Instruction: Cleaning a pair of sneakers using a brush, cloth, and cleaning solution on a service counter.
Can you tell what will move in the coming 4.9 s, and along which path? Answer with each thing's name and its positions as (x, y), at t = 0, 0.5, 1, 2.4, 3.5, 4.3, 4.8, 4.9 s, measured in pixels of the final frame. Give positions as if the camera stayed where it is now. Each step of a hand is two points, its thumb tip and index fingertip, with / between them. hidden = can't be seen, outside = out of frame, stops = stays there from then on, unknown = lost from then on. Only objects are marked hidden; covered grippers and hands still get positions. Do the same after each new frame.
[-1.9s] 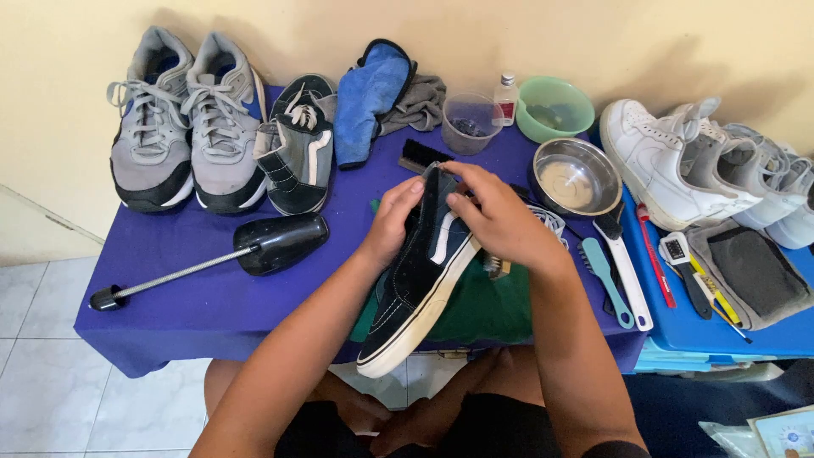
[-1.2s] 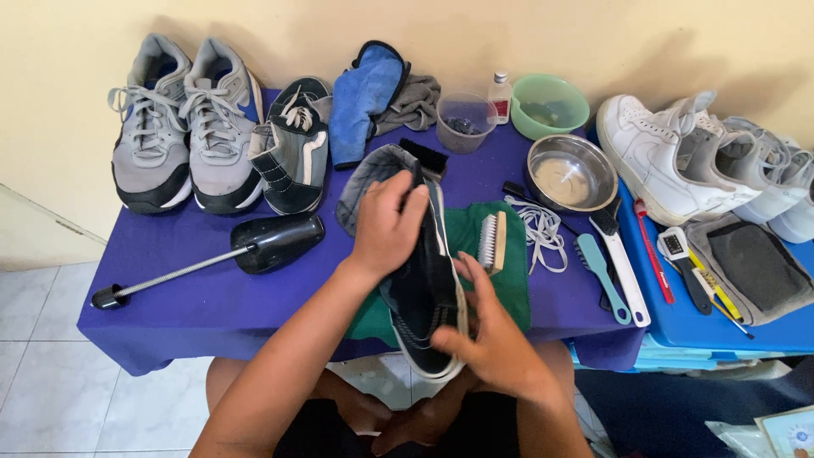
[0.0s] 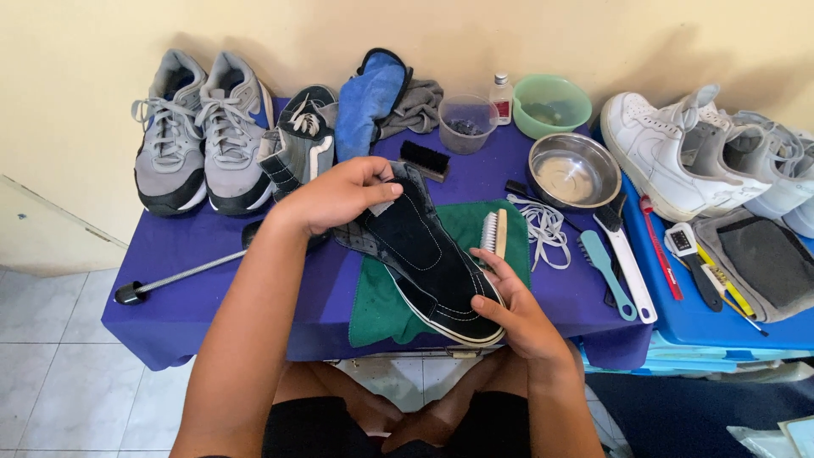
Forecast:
left hand: (395, 186)/(390, 195) (396, 186)/(392, 200) (401, 214)/(408, 216) (416, 205)/(420, 208) stops
right hand: (470, 303)/(473, 250) (471, 305)/(473, 252) (466, 297)/(480, 259) (444, 334)/(461, 236) (443, 319)/(464, 248) (442, 318)/(471, 253) (481, 335)/(475, 261) (473, 332)/(474, 260)

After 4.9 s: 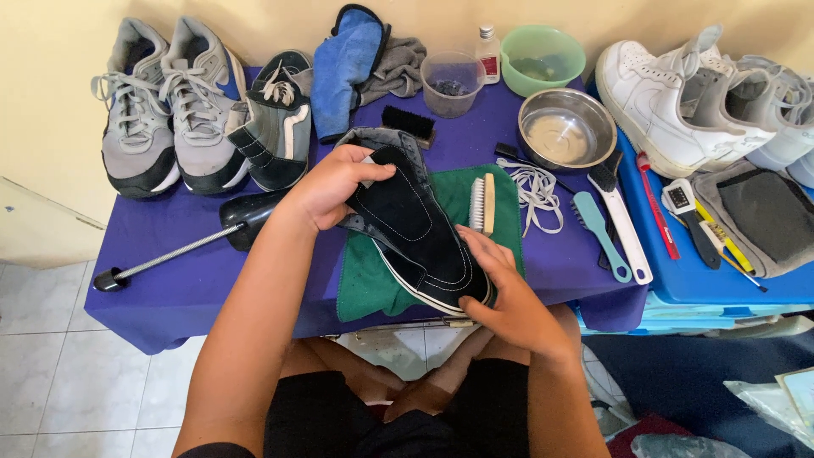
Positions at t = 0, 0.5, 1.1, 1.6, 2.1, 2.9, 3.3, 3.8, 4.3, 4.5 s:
unlaced black high-top sneaker: (404, 219) (403, 220) (403, 218) (406, 216) (404, 216) (406, 220) (404, 219) (408, 204) (388, 180) (387, 184)
left hand: (397, 173)/(400, 173) (398, 171)/(401, 170) (399, 172)/(402, 171) (340, 136)/(348, 126) (328, 216)/(352, 171) (342, 209)/(353, 207) (327, 213)/(345, 135) (356, 245)/(343, 225) (352, 217)/(403, 200) (350, 214)/(403, 198)
right hand: (461, 302)/(459, 228) (452, 265)/(458, 230) (426, 288)/(460, 235) (427, 311)/(466, 239) (428, 312)/(470, 237) (428, 313)/(465, 239) (427, 310)/(466, 241) (435, 307)/(488, 239) (442, 255)/(466, 218) (479, 213)/(504, 201)

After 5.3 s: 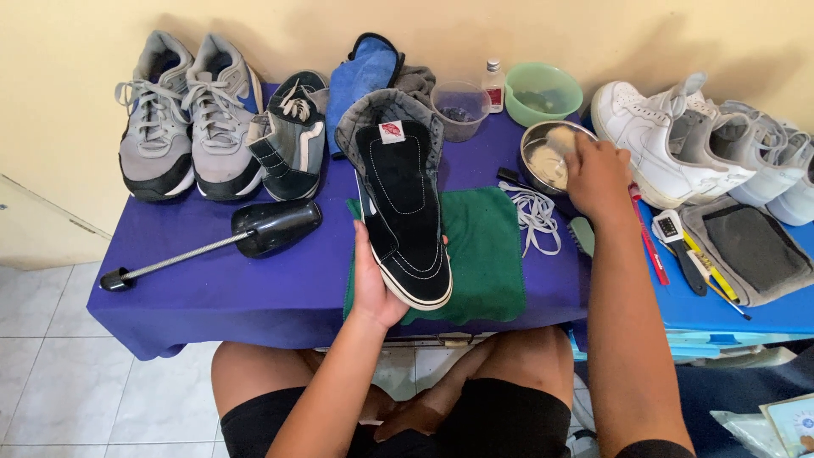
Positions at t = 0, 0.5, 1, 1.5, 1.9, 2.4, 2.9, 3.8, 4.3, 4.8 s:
unlaced black high-top sneaker: (401, 198) (402, 199) (401, 199) (402, 199) (402, 193) (413, 195) (412, 192) (421, 197) (410, 198) (400, 199)
wooden brush with white bristles: (563, 144) (556, 160) (564, 135) (479, 202) (422, 286) (419, 285) (421, 275) (425, 276) (443, 267) (451, 275)
left hand: (361, 221)/(414, 211) (363, 221)/(415, 212) (363, 221)/(414, 211) (363, 221)/(418, 210) (365, 220)/(415, 214) (371, 240)/(424, 249) (376, 239)/(422, 244) (388, 228)/(425, 228) (370, 218)/(414, 212) (368, 223)/(416, 211)
right hand: (569, 154)/(577, 135) (560, 174)/(570, 145) (565, 156)/(579, 129) (493, 222)/(491, 185) (406, 315)/(398, 278) (403, 308)/(395, 277) (418, 288)/(428, 248) (424, 296)/(421, 279) (430, 282)/(453, 241) (440, 288)/(446, 246)

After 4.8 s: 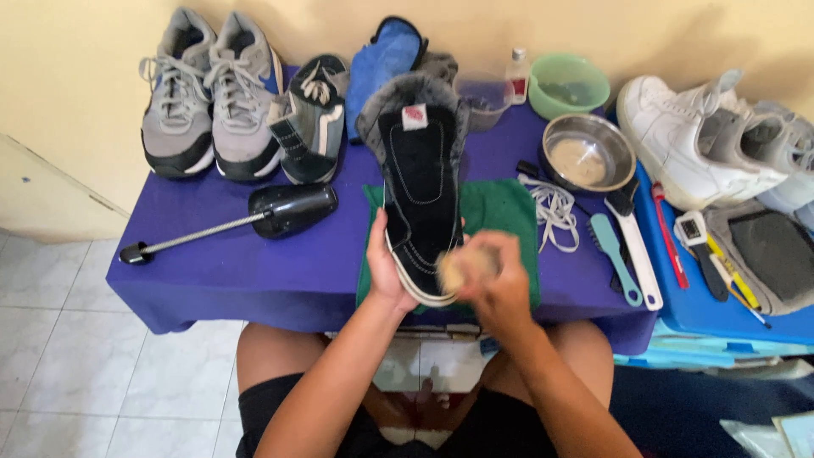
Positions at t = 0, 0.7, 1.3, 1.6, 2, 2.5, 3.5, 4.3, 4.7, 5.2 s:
unlaced black high-top sneaker: (418, 188) (426, 187) (435, 182) (439, 194) (442, 187) (445, 185) (444, 187) (437, 198) stops
wooden brush with white bristles: (468, 267) (475, 255) (424, 275) (450, 249) (433, 266) (434, 267) (433, 280) (485, 261) (467, 277) (474, 255)
left hand: (386, 211)/(434, 202) (388, 208)/(426, 197) (396, 221)/(450, 231) (396, 225)/(447, 233) (402, 229)/(444, 237) (400, 226)/(447, 232) (407, 217)/(457, 228) (397, 219)/(435, 208) stops
right hand: (456, 280)/(463, 239) (456, 268)/(486, 230) (407, 299)/(402, 271) (429, 275)/(437, 236) (418, 284)/(432, 242) (417, 287)/(413, 262) (419, 304)/(413, 279) (469, 280)/(471, 247) (487, 257)/(487, 245) (480, 261)/(491, 235)

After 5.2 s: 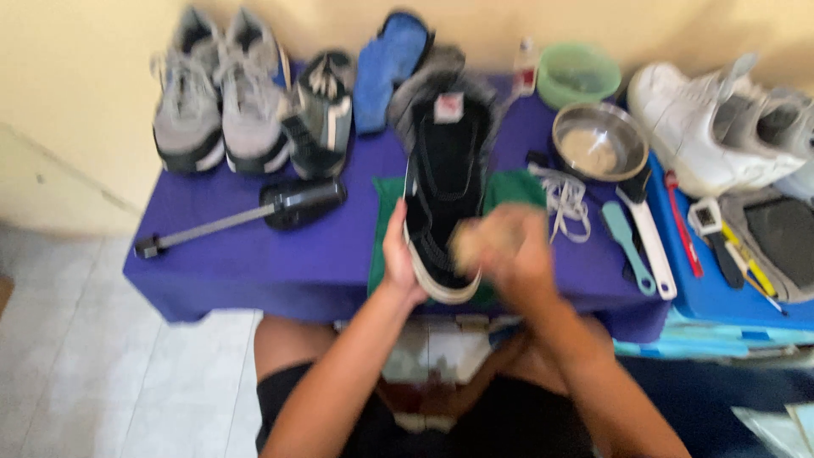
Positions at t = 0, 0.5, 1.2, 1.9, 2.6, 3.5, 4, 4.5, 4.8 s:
unlaced black high-top sneaker: (444, 183) (461, 188) (441, 177) (443, 177) (450, 181) (411, 177) (379, 184) (382, 180) (390, 180)
wooden brush with white bristles: (483, 242) (472, 232) (518, 227) (490, 271) (545, 205) (524, 221) (547, 226) stops
blue microfiber cloth: (387, 64) (387, 64) (387, 64) (387, 64) (387, 64) (387, 64) (376, 40) (378, 18) (491, 60)
left hand: (406, 201)/(448, 193) (413, 204)/(455, 207) (408, 200)/(451, 190) (409, 198)/(457, 191) (412, 200)/(465, 198) (376, 208)/(428, 185) (361, 219)/(411, 186) (361, 215)/(421, 187) (364, 215)/(419, 185)
right hand: (490, 248)/(501, 222) (457, 253)/(455, 228) (530, 232)/(525, 205) (483, 297)/(485, 264) (554, 222)/(554, 186) (515, 164)/(525, 163) (388, 117)/(382, 101) (424, 23)/(420, 8) (591, 76)/(626, 34)

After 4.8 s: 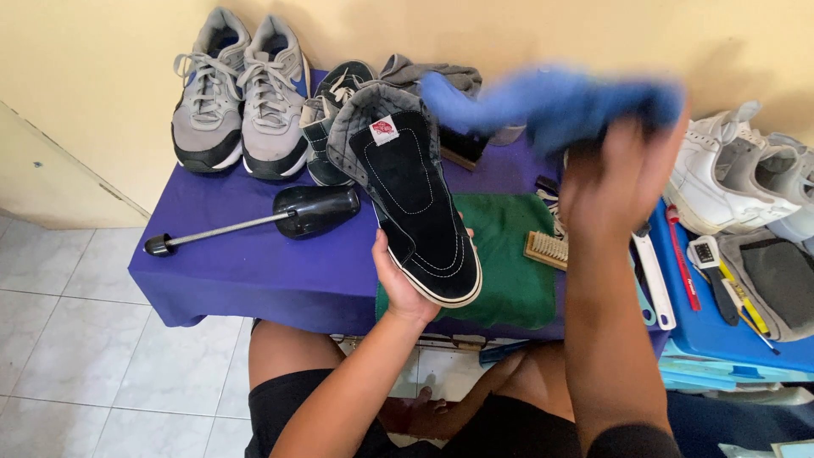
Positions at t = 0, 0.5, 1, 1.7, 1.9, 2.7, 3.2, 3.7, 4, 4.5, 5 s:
unlaced black high-top sneaker: (411, 197) (420, 198) (424, 195) (432, 193) (428, 191) (428, 196) (434, 193) (446, 204) (445, 191) (424, 196) (436, 192)
blue microfiber cloth: (560, 104) (454, 243) (484, 286) (463, 308) (506, 283) (560, 280) (488, 320) (482, 187) (482, 237) (555, 250) (524, 203)
left hand: (383, 230)/(438, 205) (388, 230)/(451, 226) (400, 225)/(429, 206) (394, 219)/(446, 207) (396, 229)/(430, 209) (399, 224)/(435, 203) (402, 223)/(431, 204) (412, 222)/(448, 210) (408, 226)/(439, 213) (398, 224)/(433, 202) (402, 225)/(435, 206)
right hand: (621, 118)/(656, 81) (422, 282)/(436, 277) (443, 306)/(458, 315) (449, 331)/(447, 321) (505, 281)/(494, 268) (516, 272)/(540, 257) (495, 346)/(449, 328) (471, 232)/(459, 179) (473, 282)/(441, 251) (587, 240)/(591, 211) (515, 192)/(514, 173)

